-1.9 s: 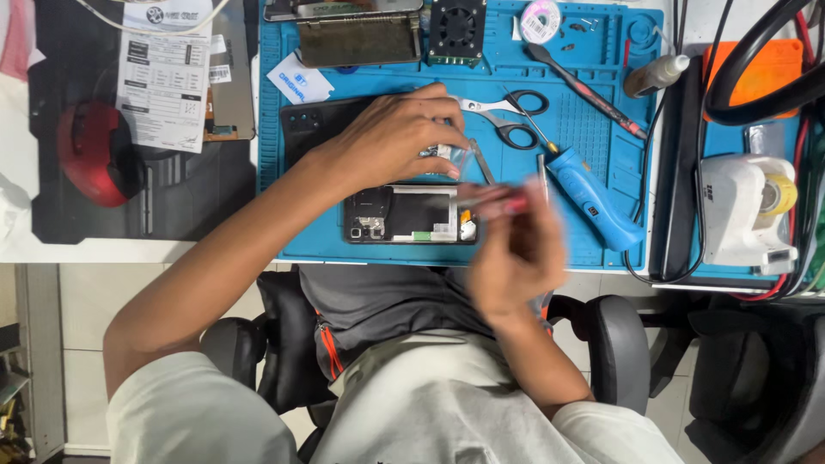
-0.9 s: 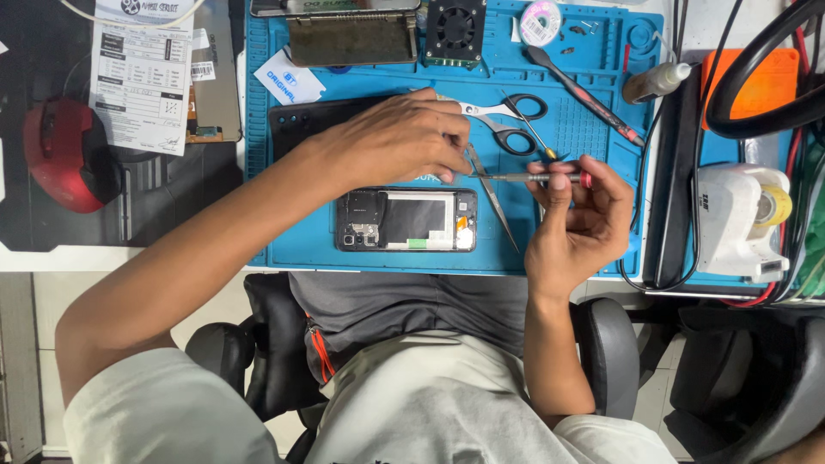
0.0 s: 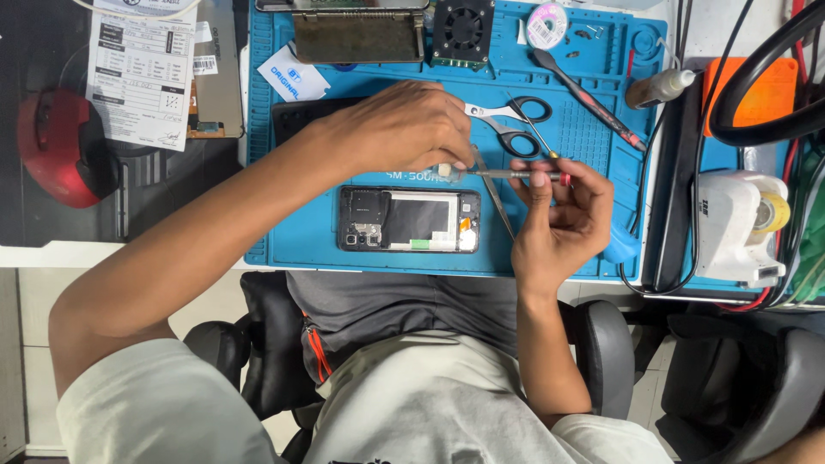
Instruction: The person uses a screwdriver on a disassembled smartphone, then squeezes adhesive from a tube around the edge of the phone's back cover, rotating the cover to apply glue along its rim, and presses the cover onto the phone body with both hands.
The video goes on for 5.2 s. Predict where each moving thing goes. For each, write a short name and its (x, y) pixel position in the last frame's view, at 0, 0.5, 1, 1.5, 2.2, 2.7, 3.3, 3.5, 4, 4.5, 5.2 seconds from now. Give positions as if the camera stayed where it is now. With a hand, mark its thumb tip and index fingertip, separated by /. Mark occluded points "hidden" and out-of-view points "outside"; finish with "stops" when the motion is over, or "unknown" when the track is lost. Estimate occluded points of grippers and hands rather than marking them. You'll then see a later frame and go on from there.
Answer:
silver screwdriver with red cap: (522, 174) (513, 172) (547, 179) (544, 182) (564, 215) (565, 229) (558, 235) (556, 240) (516, 270) (467, 254) (397, 233)
left hand: (457, 171)/(466, 166) (456, 170)/(463, 161) (462, 186)/(472, 160) (477, 210)/(476, 191) (465, 215)/(465, 213) (463, 236)/(466, 228) (439, 251)/(447, 252) (435, 252)/(441, 252) (409, 254)/(404, 246) (394, 246)/(388, 236) (324, 206)/(329, 189)
right hand: (536, 171)/(560, 161) (533, 166)/(556, 167) (580, 175)/(603, 173) (582, 173)/(590, 164) (622, 210)/(642, 213) (624, 227)/(649, 237) (611, 226)/(635, 228) (609, 237)/(641, 244) (564, 298)/(631, 256) (472, 256)/(526, 231) (399, 228)/(395, 200)

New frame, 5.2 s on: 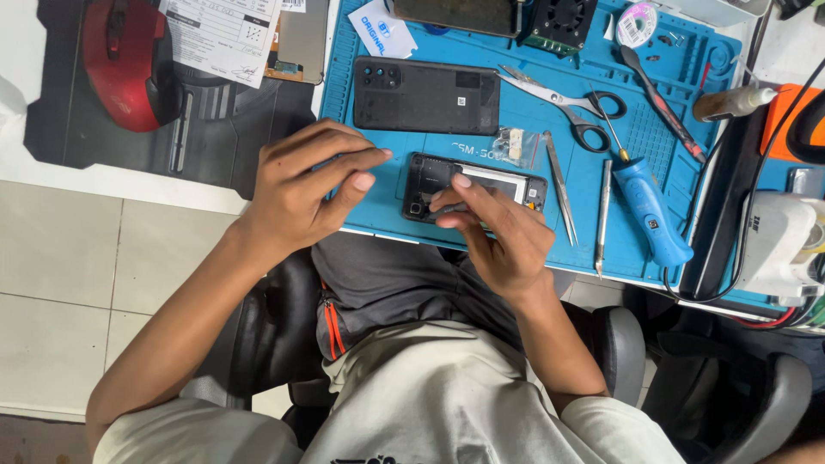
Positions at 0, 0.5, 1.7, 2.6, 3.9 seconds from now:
silver screwdriver with red cap: (449, 209) (447, 210) (482, 223) (447, 213) (437, 213)
left hand: (381, 171)/(384, 155) (389, 171)/(387, 154) (430, 232)/(433, 216) (387, 172)/(389, 161) (397, 203)/(405, 174)
right hand: (445, 206)/(460, 173) (446, 208)/(459, 176) (474, 210)/(512, 190) (440, 217)/(457, 185) (429, 233)/(445, 203)

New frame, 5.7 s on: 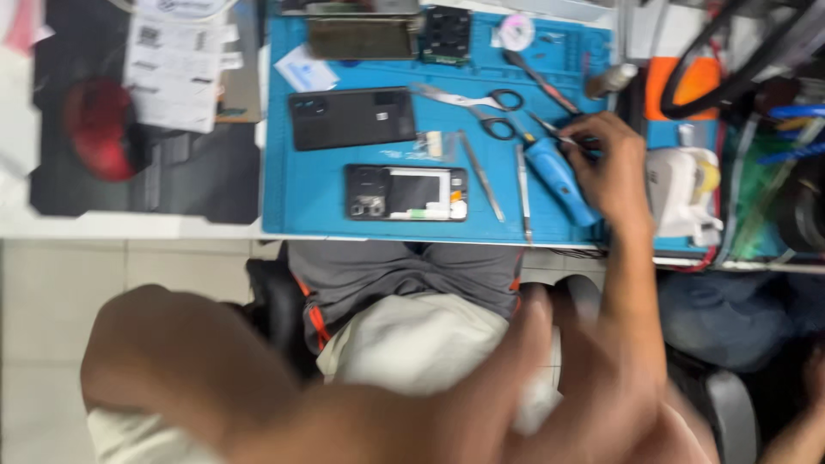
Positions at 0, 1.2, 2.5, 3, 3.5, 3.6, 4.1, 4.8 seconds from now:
small clear plastic parts bag: (437, 144) (513, 47) (501, 50) stops
opened smartphone body: (407, 193) (407, 193) (407, 193) (427, 194) (439, 181) stops
black adhesive tube: hidden hidden hidden hidden hidden outside (426, 201) (418, 197)
left hand: (603, 457)/(596, 409) (473, 70)/(480, 61) (351, 250)/(337, 160) (381, 239)/(374, 157) (433, 197)/(421, 127) (446, 186)/(436, 120) (408, 176)/(407, 173) (406, 172)/(397, 174)
right hand: (567, 144)/(565, 130) (521, 186)/(536, 159) (474, 211)/(483, 190) (546, 62)/(563, 32) unknown

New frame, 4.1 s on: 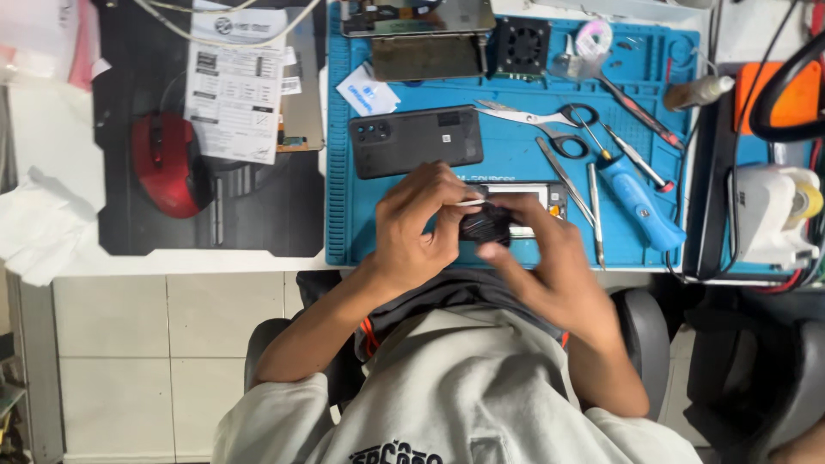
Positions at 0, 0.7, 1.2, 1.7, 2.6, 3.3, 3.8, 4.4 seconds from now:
black adhesive tube: (487, 223) (476, 217) (486, 229) (497, 241) (584, 212) (566, 221) (551, 213) (581, 239)
small white tube cap: (470, 202) (470, 192) hidden hidden hidden (484, 205) (467, 195) (419, 198)
left hand: (468, 196)/(470, 197) (469, 195)/(458, 197) (474, 219)/(423, 234) (490, 259)/(474, 192) (503, 240)/(511, 213) (487, 219)/(483, 201) (471, 197)/(453, 189) (427, 184)/(405, 207)
right hand: (483, 238)/(493, 207) (458, 228)/(457, 226) (442, 228)/(439, 239) (503, 236)/(474, 242) (632, 220)/(567, 192) (576, 198)/(513, 197) (522, 193)/(494, 182) (554, 232)/(533, 202)

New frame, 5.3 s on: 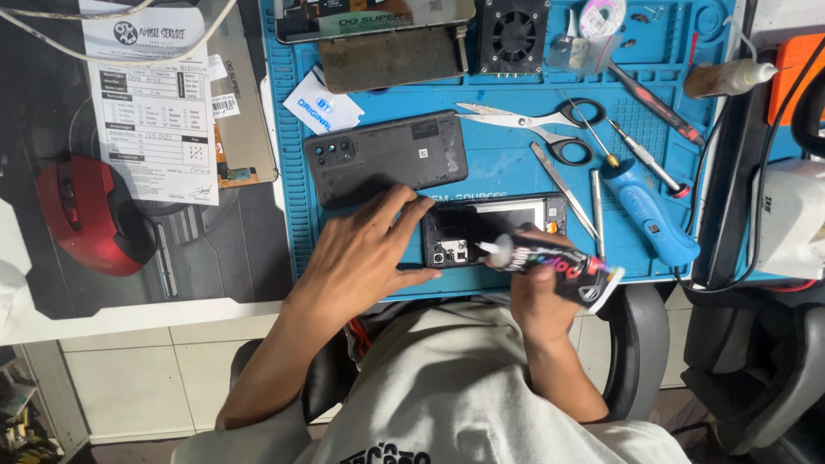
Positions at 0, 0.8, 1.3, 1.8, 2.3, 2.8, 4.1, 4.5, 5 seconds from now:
opened smartphone body: (494, 226) (494, 226) (494, 226) (494, 226) (494, 226) (494, 226) (474, 227) (439, 265) (445, 271)
black adhesive tube: (554, 264) (550, 287) (556, 291) (586, 275) (561, 248) (543, 254) (595, 280) (512, 315) (503, 317)
left hand: (435, 275)/(419, 199) (461, 297)/(457, 284) (459, 274)/(456, 267) (397, 255)/(398, 250) (427, 242)/(427, 208) (463, 263)/(460, 253) (453, 287)/(439, 166) (355, 258)/(463, 191) (360, 272)/(476, 200)
right hand: (538, 268)/(524, 232) (531, 296)/(512, 260) (522, 293)/(516, 255) (579, 281)/(554, 246) (598, 242)/(543, 264) (544, 249)/(504, 252) (590, 297)/(571, 244) (491, 316)/(493, 268) (482, 314)/(491, 271)

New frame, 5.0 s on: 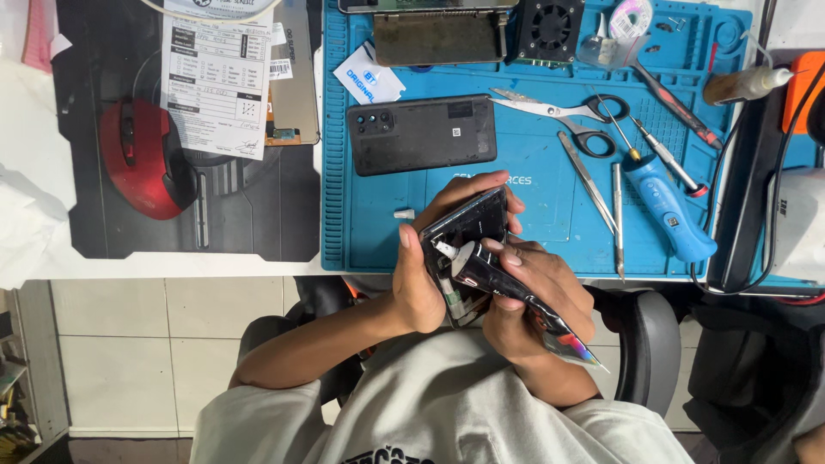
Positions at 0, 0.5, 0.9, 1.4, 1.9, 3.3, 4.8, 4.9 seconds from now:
black adhesive tube: (521, 298) (516, 295) (517, 285) (521, 280) (530, 275) (532, 280) stops
right hand: (501, 292)/(510, 254) (497, 276)/(505, 250) (503, 260)/(507, 246) (501, 261)/(508, 242) (489, 253)/(506, 233) (496, 242)/(509, 233) stops

